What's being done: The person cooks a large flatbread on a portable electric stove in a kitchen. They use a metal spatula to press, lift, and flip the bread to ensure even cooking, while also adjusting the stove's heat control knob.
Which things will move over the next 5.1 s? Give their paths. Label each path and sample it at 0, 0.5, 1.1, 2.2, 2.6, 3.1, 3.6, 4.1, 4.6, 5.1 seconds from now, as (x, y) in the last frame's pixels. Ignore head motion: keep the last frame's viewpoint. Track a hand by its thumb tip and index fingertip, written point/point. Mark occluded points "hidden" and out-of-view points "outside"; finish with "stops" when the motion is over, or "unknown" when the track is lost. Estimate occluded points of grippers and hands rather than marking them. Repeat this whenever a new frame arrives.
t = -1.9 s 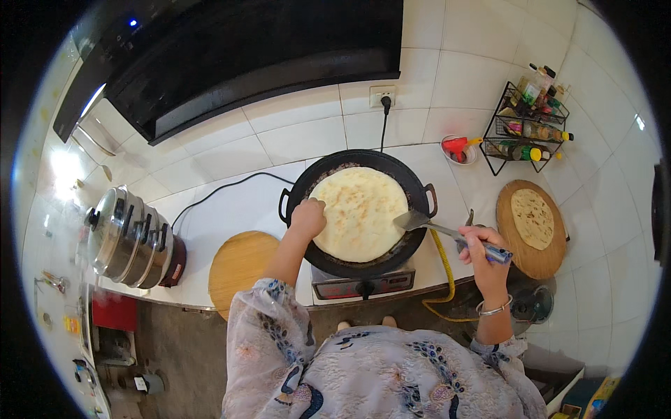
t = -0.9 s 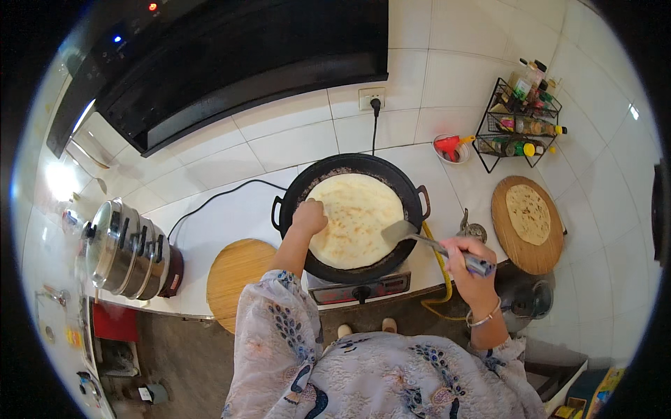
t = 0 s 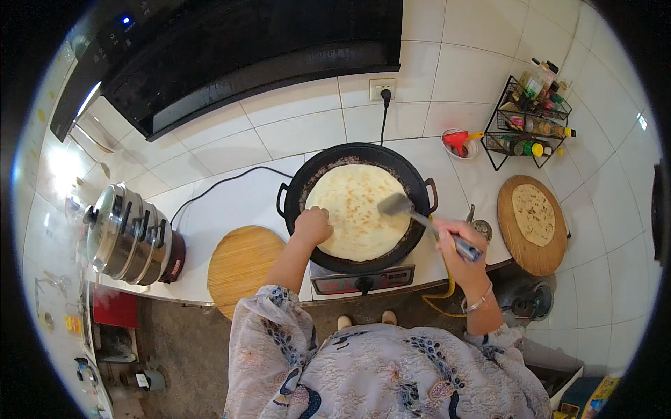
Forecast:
metal spatula: (426, 221) (450, 225) (426, 199) (461, 220) (442, 228) (438, 220) (423, 209) (447, 239) (436, 271) (432, 267)
left hand: (329, 226)/(324, 220) (332, 207)/(331, 203) (345, 241)/(342, 234) (332, 195)/(326, 195) (325, 196)/(323, 196) (316, 218)/(316, 212) (324, 225)/(322, 224) (329, 232)/(325, 223) (303, 209)/(305, 199) (340, 237)/(344, 232)
right hand: (443, 234)/(440, 228) (482, 228)/(478, 229) (446, 215)/(444, 209) (493, 232)/(490, 229) (460, 237)/(458, 231) (465, 232)/(461, 230) (436, 227)/(435, 220) (477, 244)/(473, 242) (478, 285)/(467, 278) (472, 281)/(461, 273)

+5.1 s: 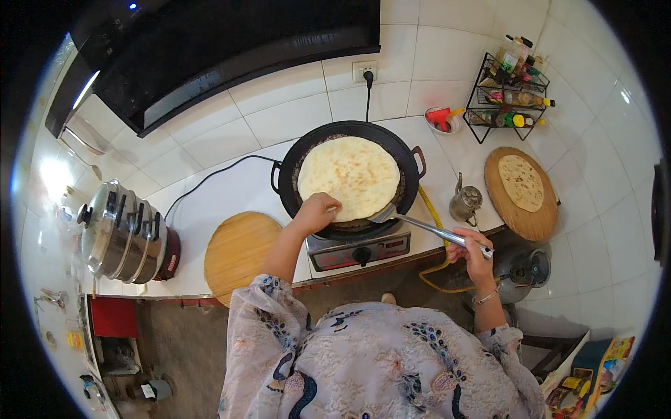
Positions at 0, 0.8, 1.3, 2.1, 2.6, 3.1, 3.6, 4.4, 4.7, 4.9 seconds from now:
large pale flatbread: (348, 178) (336, 138) (348, 181) stops
metal spatula: (427, 227) (427, 140) (449, 212) (419, 170) (388, 170) (404, 180) (402, 195) (406, 192) (442, 181) (430, 177)
left hand: (333, 211)/(337, 207) (304, 142)/(313, 141) (308, 184)/(312, 178) (328, 206)/(321, 194) (321, 216)/(317, 211) (328, 206)/(328, 194) (324, 202)/(328, 188) (334, 218)/(324, 200) (345, 209)/(330, 171) (350, 206)/(326, 173)
right hand: (468, 236)/(456, 231) (490, 133)/(467, 135) (501, 193)/(484, 198) (451, 180)/(442, 175) (420, 180)/(412, 174) (438, 198)/(431, 190) (432, 219)/(428, 204) (440, 224)/(432, 210) (480, 202)/(473, 193) (457, 200)/(455, 191)

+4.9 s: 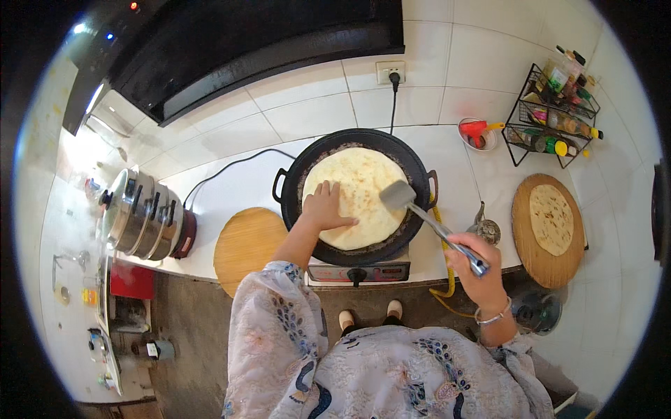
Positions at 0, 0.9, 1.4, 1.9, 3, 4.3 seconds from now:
large pale flatbread: (355, 198) (334, 210) (351, 199) (357, 199) (347, 204) (358, 198)
metal spatula: (429, 220) (408, 220) (415, 251) (402, 211) (428, 250) (420, 253)
left hand: (354, 221)/(335, 182) (240, 244)/(239, 228) (314, 217)/(307, 211) (326, 233)/(315, 224) (306, 177)/(307, 166) (319, 191)/(319, 189)
right hand: (453, 254)/(455, 241) (448, 261)/(445, 245) (447, 292)/(448, 277) (413, 235)/(412, 228) (454, 288)/(455, 275) (445, 277)/(444, 270)

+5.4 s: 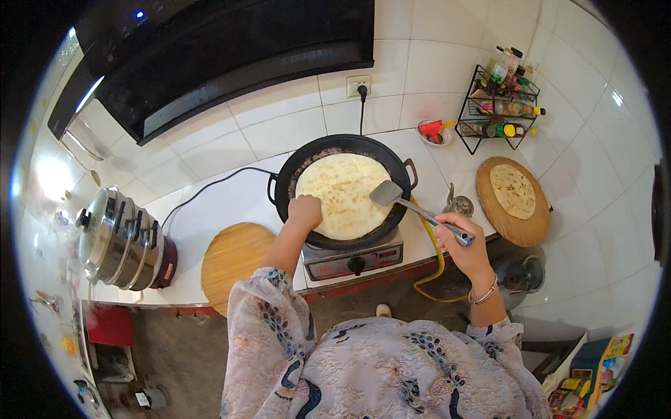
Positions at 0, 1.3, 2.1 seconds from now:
metal spatula: (418, 209) (402, 221) (399, 219)
left hand: (315, 209)/(315, 208) (323, 234)/(327, 238) (320, 266)/(324, 267)
right hand: (442, 228)/(440, 224) (436, 244)/(431, 235) (434, 240)/(432, 227)

